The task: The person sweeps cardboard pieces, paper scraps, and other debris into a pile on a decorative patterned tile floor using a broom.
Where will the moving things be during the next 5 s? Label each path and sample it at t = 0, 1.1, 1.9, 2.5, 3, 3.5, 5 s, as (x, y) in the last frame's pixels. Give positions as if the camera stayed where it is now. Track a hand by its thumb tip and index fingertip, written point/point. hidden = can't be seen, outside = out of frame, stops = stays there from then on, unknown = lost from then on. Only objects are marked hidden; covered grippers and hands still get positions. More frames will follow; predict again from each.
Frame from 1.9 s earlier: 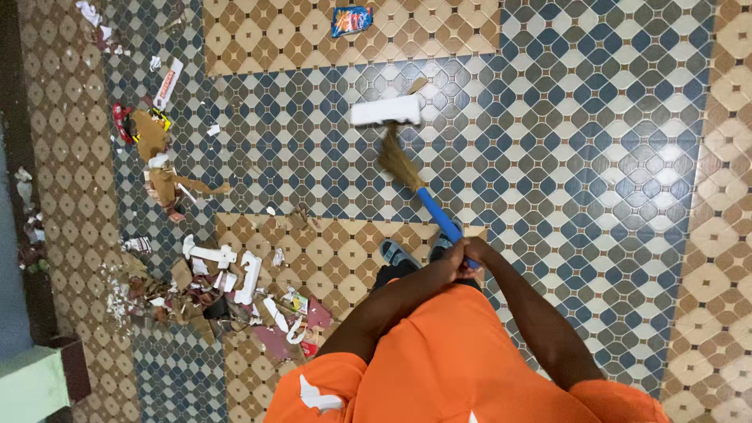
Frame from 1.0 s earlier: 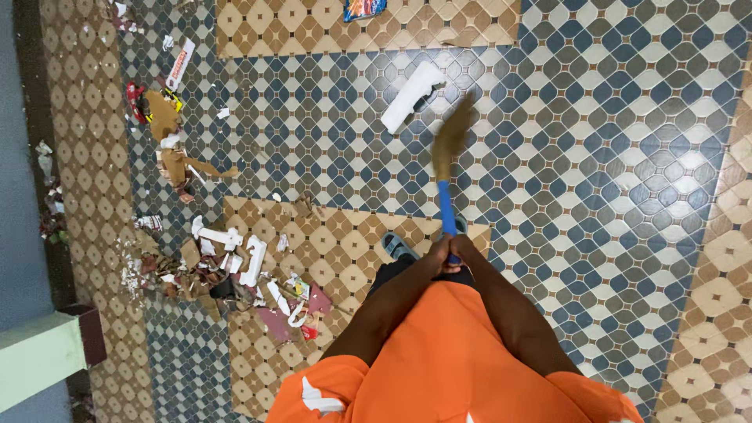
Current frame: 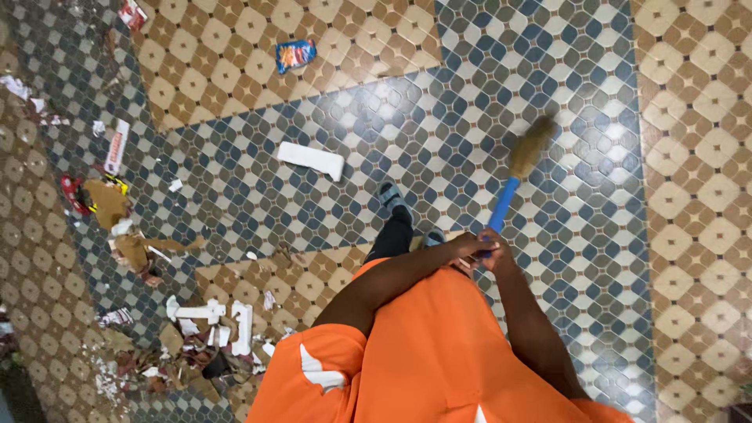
grass broom with blue handle: (513, 180) (412, 66) (373, 39) outside (305, 13) outside outside
blue snack packet: (295, 54) (295, 54) (295, 54) (295, 54) (295, 54) outside (218, 83)
left hand: (497, 241)/(482, 252) (454, 130)/(447, 152) (423, 70)/(432, 88) (449, 25)/(442, 48) (335, 31)/(354, 51) outside/(328, 19) outside
right hand: (481, 225)/(478, 229) (421, 136)/(415, 142) (408, 74)/(404, 80) (422, 34)/(408, 47) (332, 69)/(335, 75) (297, 23)/(300, 30) outside

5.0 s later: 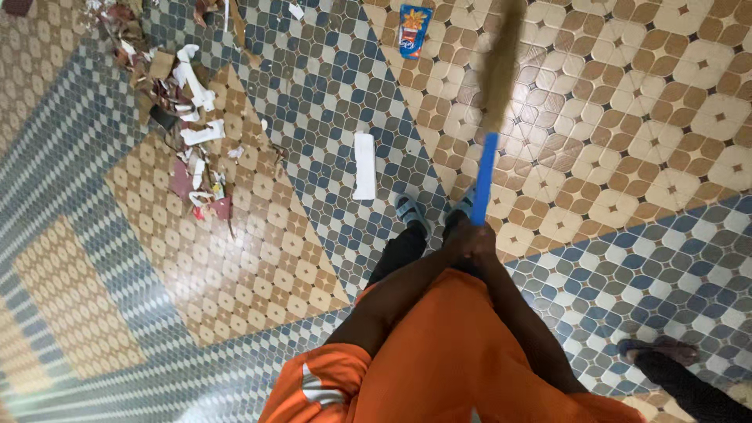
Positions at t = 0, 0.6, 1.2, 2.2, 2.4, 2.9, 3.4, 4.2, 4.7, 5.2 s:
grass broom with blue handle: (492, 133) (429, 164) (348, 277) (351, 165) (339, 143) (369, 233) (386, 130) (351, 284) (308, 235) (312, 329)
white rectangular foam block: (364, 166) (364, 166) (364, 166) (293, 116) hidden hidden hidden hidden outside outside
left hand: (484, 211)/(482, 221) (451, 226)/(452, 230) (404, 278)/(418, 287) (400, 179)/(410, 186) (396, 176)/(405, 185) (410, 196)/(415, 197) (433, 152)/(442, 160) (375, 246)/(380, 246) (350, 247)/(350, 244) (323, 300)/(328, 301)
right hand: (445, 205)/(440, 207) (431, 228)/(428, 229) (408, 310)/(413, 310) (398, 203)/(406, 209) (387, 197)/(393, 199) (418, 222)/(422, 225) (430, 176)/(435, 181) (387, 268)/(389, 266) (344, 264)/(351, 269) (341, 299)/(349, 301)

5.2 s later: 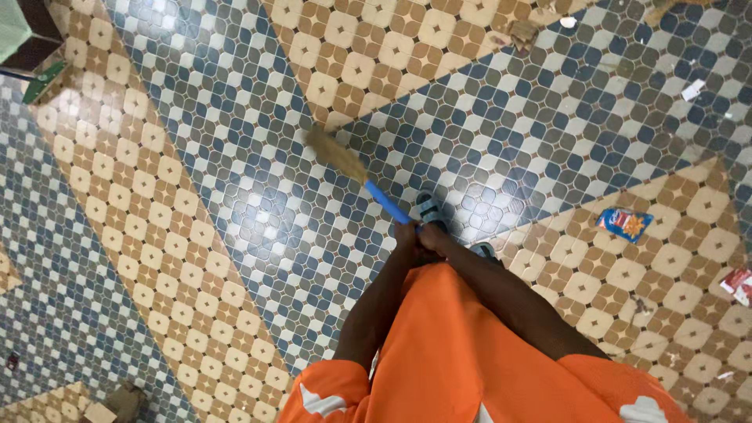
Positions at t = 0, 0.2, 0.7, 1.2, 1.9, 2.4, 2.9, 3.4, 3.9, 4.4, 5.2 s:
grass broom with blue handle: (368, 183) (386, 186) (440, 142) (414, 150) (585, 66) (595, 56) (550, 98) (635, 64) (523, 108) (664, 80) (433, 68)
crumpled brown cardboard scrap: (523, 34) (523, 34) (523, 34) (523, 34) outside outside stops
left hand: (420, 216)/(414, 215) (428, 214)/(424, 218) (454, 210)/(443, 198) (458, 172)/(451, 177) (580, 127)/(569, 117) (574, 147)/(557, 120) (561, 146)/(544, 137) (586, 147)/(577, 123) (558, 149)/(535, 147) (615, 146)/(601, 124) (471, 95)/(473, 103)
right hand: (413, 225)/(412, 235) (411, 228)/(412, 241) (437, 217)/(437, 226) (451, 187)/(455, 198) (557, 136)/(553, 138) (562, 137)/(552, 139) (549, 153)/(541, 164) (574, 140)/(563, 148) (541, 153)/(539, 165) (591, 135)/(580, 138) (457, 107)/(460, 117)

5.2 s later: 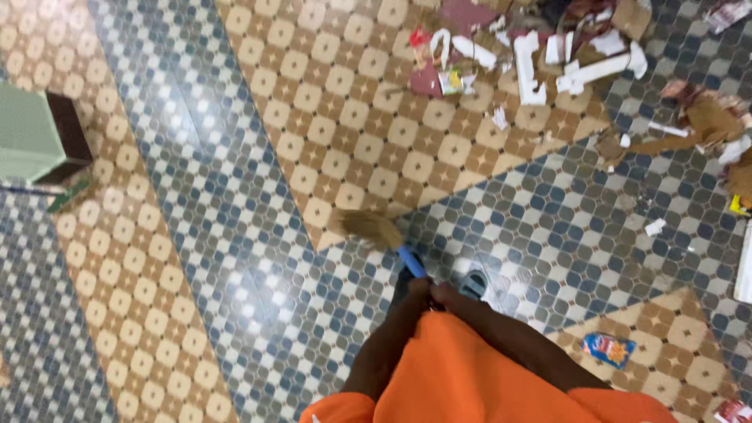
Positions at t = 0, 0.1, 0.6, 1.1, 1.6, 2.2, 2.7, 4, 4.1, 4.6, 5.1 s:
grass broom with blue handle: (401, 249) (411, 231) (379, 162) (363, 167) (355, 89) (343, 66) outside (343, 17) (339, 26) (327, 37) (376, 69)
left hand: (435, 272)/(436, 279) (436, 262)/(437, 268) (396, 221)/(390, 213) (394, 188)/(396, 197) (388, 134)/(381, 135) (370, 97)/(372, 106) (371, 59)/(376, 68) (387, 63)/(389, 74) (391, 68)/(391, 78) (379, 63)/(389, 70) (406, 84)/(408, 97)
right hand: (422, 286)/(424, 297) (425, 273)/(422, 282) (388, 227)/(384, 235) (381, 209)/(385, 217) (379, 150)/(381, 161) (350, 115)/(352, 121) (356, 85)/(358, 89) (374, 79)/(375, 85) (375, 84)/(377, 90) (374, 92)/(378, 94) (396, 111)/(397, 122)

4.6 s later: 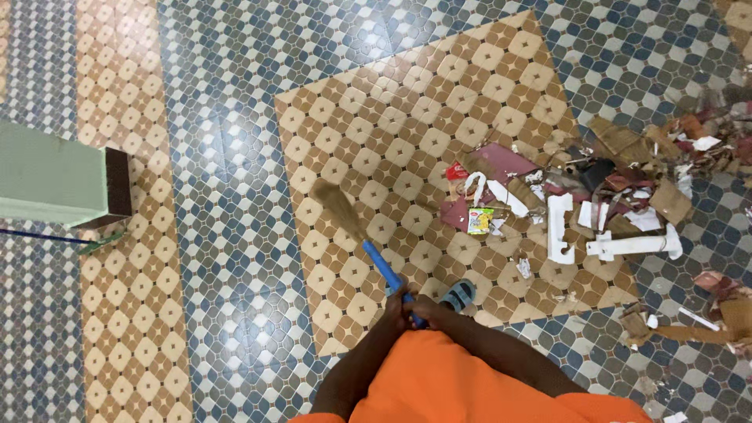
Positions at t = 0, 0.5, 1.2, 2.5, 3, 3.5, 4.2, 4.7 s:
grass broom with blue handle: (364, 242) (406, 254) (519, 250) (523, 221) (592, 234) (490, 242) (536, 276) (460, 320)
white notched foam piece: (559, 228) (559, 228) (581, 209) (612, 250) stops
green and yellow wrapper: (479, 220) (479, 220) (552, 239) (611, 299) stops
large maroon cardboard piece: (503, 161) (503, 161) (503, 161) (536, 148) (515, 172) stops
small maroon cardboard piece: (455, 213) (455, 213) (455, 213) (455, 213) (580, 250) (573, 251) stops
red wrapper: (455, 172) (455, 172) (455, 172) (496, 185) (520, 198) stops
curved white scrap: (475, 186) (475, 186) (494, 184) (515, 182) (525, 182) stops
flat white foam strip: (506, 197) (506, 197) (540, 183) (577, 180) (621, 171) (571, 181) stops
left hand: (408, 280)/(417, 286) (432, 284)/(431, 299) (502, 275)/(496, 277) (480, 272)/(481, 280) (488, 269)/(486, 276) (479, 282)/(478, 291) (483, 318)/(473, 325) (454, 358)/(447, 364)
right hand: (398, 308)/(402, 303) (418, 296)/(417, 306) (486, 275)/(475, 274) (492, 248)/(492, 252) (536, 253)/(538, 257) (470, 284)/(463, 287) (474, 318)/(473, 321) (437, 352)/(434, 358)

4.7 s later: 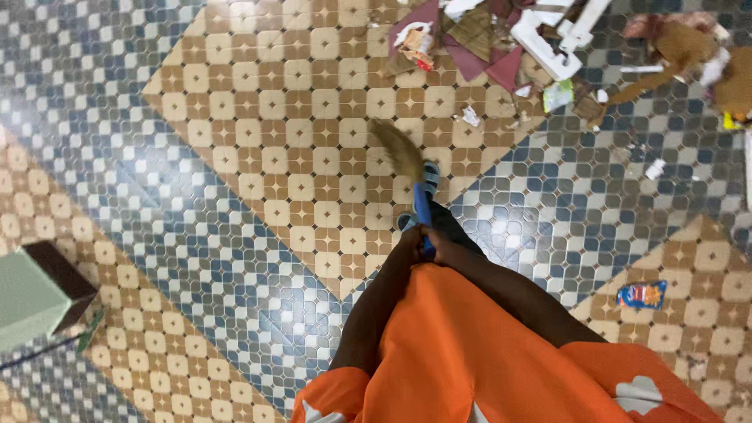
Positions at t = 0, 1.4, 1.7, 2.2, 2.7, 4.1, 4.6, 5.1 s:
grass broom with blue handle: (418, 183) (566, 142) (638, 119) (668, 113) (523, 152) (449, 170) (463, 85) (332, 121)
white notched foam piece: (542, 47) (542, 47) (637, 2) (551, 42) stops
green and yellow wrapper: (558, 95) (558, 95) (678, 37) outside (636, 53) stops
left hand: (429, 218)/(426, 227) (566, 190)/(558, 192) (618, 171)/(607, 166) (619, 188)/(607, 175) (554, 197)/(549, 196) (477, 194)/(478, 203) (434, 165)/(435, 155) (378, 155)/(379, 157)
right hand: (415, 223)/(415, 231) (559, 190)/(547, 194) (601, 168)/(589, 163) (624, 181)/(609, 180) (538, 195)/(532, 205) (471, 202)/(465, 210) (420, 166)/(414, 166) (373, 167)/(377, 176)

